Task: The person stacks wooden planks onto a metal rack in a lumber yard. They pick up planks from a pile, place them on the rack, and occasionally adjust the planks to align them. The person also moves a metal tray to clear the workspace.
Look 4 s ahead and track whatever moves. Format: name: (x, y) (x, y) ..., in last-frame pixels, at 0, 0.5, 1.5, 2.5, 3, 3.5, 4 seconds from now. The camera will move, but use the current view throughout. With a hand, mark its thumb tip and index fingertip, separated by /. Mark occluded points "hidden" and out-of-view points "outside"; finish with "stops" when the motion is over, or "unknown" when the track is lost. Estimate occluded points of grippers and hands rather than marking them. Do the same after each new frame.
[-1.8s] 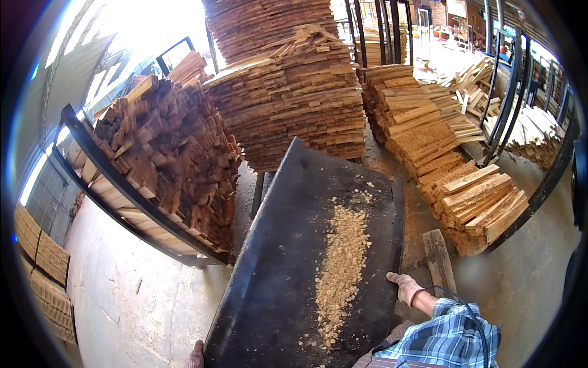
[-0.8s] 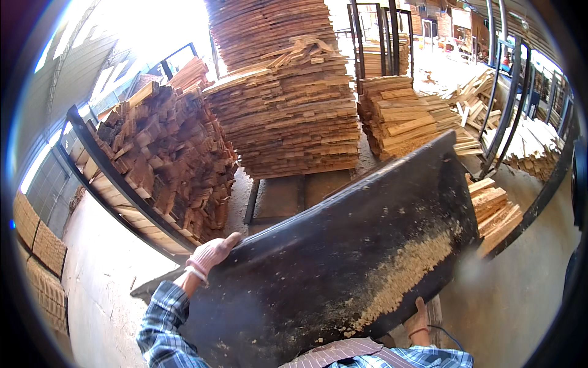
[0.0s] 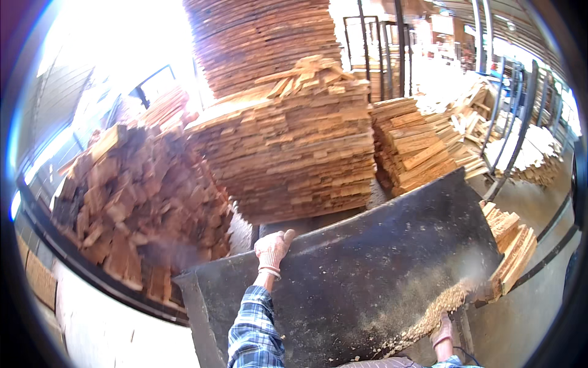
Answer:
black metal tray table: (349, 281) (339, 247) (352, 241) (333, 216) (326, 219) (328, 217) (356, 203)
left hand: (292, 234)/(282, 242) (300, 234)/(290, 215) (294, 200)/(281, 210) (306, 212)/(301, 195) (307, 172)/(298, 172) (304, 170)/(291, 175) (298, 172)/(286, 176)
right hand: (445, 311)/(438, 309) (436, 267)/(435, 267) (438, 278)/(435, 281) (415, 257)/(415, 257) (440, 257)/(442, 259) (441, 251)/(438, 253) (439, 256)/(438, 256)

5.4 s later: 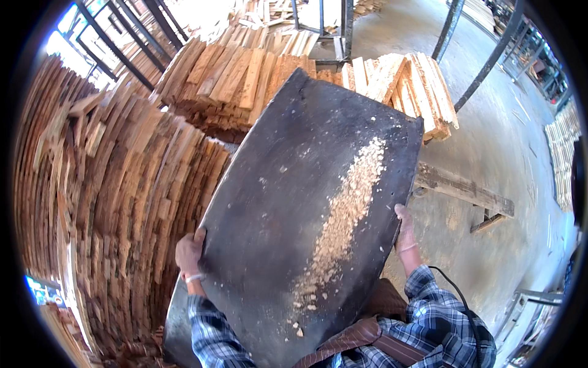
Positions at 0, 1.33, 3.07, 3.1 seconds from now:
black metal tray table: (299, 212) (284, 219) (262, 217) (272, 202)
left hand: (202, 231)/(196, 239) (187, 258)/(181, 263) (300, 365)/(290, 367) (303, 359)/(290, 361)
right hand: (398, 206)/(393, 204) (382, 197)/(378, 197) (460, 209)/(457, 207) (460, 202)/(459, 198)

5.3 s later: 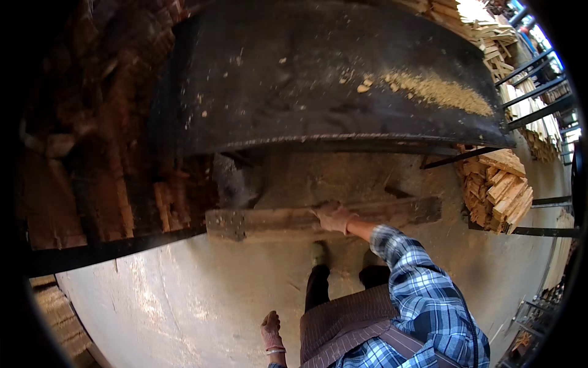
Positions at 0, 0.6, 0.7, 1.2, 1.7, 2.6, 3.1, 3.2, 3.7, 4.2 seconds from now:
low wooden step bench: (323, 219) (348, 214) (348, 214) (348, 214) (348, 214) hidden hidden hidden hidden hidden
left hand: (273, 312)/(274, 314) (223, 256)/(219, 245) (213, 226)/(206, 209) (233, 120)/(217, 94) (244, 133)/(233, 108) (93, 78)/(103, 85) (149, 25)/(148, 38) (146, 6)/(148, 19) outside unknown
right hand: (316, 228)/(310, 210) (468, 171)/(473, 147) (459, 154)/(465, 127) (439, 123)/(427, 106) (441, 154)/(425, 135) (435, 77)/(429, 59) unknown

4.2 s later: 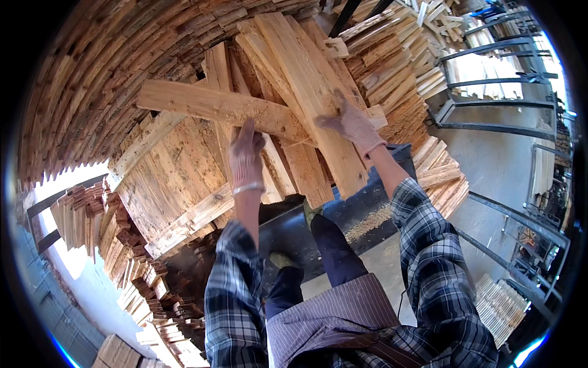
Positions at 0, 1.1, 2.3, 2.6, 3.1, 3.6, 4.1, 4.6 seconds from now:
rough wooden plank: (225, 108) (150, 184) (149, 212) (156, 209) (140, 206) (137, 204) (124, 210) (124, 210)
bunch of pale planks: (308, 99) (191, 199) (177, 193) (175, 193) (153, 196) (159, 191) (151, 195) (151, 195)
bunch of mixed wooden planks: (257, 152) (257, 152) (257, 152) (257, 152) (257, 152) (257, 152) (247, 125) (262, 125)
left hand: (255, 131)/(245, 122) (173, 222)/(170, 213) (159, 221)/(148, 222) (160, 219)/(153, 217) (136, 211)/(137, 208) (139, 218)/(141, 213) (164, 198)/(155, 190) (252, 142)/(246, 141)
right hand: (317, 127)/(339, 95) (196, 213)/(201, 195) (186, 197)/(195, 167) (186, 202)/(199, 186) (157, 200)/(167, 190) (171, 196)/(170, 172) (261, 130)/(268, 96) (285, 136)/(311, 109)

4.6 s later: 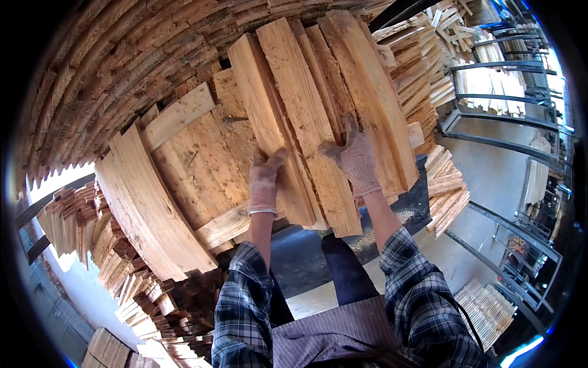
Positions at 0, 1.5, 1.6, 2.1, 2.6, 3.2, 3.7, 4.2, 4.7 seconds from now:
bunch of mixed wooden planks: (294, 131) (186, 184) (184, 186) (199, 180) (195, 188) stops
pale wooden plank: hidden (302, 121) (302, 121) (302, 121) (296, 121) (252, 135) (243, 142) (237, 156) (237, 156)
narrow wooden slat: hidden hidden hidden hidden hidden hidden hidden (188, 231) (228, 259)
left hand: (284, 150)/(272, 147) (177, 222)/(151, 218) (177, 223)/(151, 220) (178, 218)/(152, 216) (174, 220)/(149, 218) (171, 224)/(147, 222) (171, 225)/(148, 223) (196, 257)/(190, 242) (204, 255)/(211, 250)
right hand: (323, 147)/(352, 118) (212, 190)/(218, 174) (210, 190)/(219, 159) (235, 183)/(240, 149) (286, 139)/(297, 111) (258, 142)/(267, 140) (256, 147)/(267, 143) (238, 286)/(228, 248) (250, 215)/(235, 187)

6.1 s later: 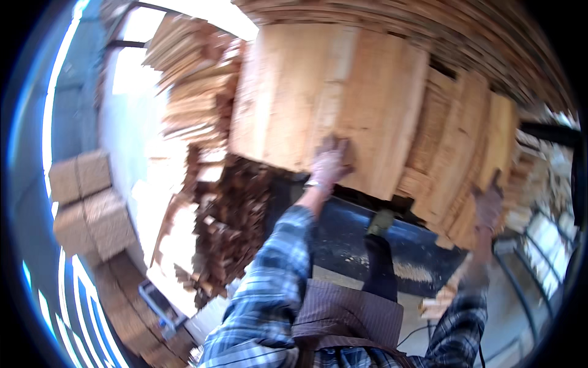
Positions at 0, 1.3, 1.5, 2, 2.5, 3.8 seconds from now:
long grained wooden plank: (164, 230) (164, 230) (164, 230) (164, 230) (180, 232) (229, 189)
smooth wide wooden plank: hidden (197, 245) (196, 246) (189, 269) (212, 267) (300, 147)
left hand: (350, 169)/(344, 139) (208, 253)/(208, 259) (205, 253)/(202, 256) (194, 291)/(208, 276) (176, 251)/(152, 241) (230, 221)/(243, 208)
right hand: (478, 187)/(500, 171) (186, 230)/(180, 215) (184, 242)/(182, 225) (187, 282)/(190, 253) (197, 280)/(197, 255) (323, 169)/(311, 139)

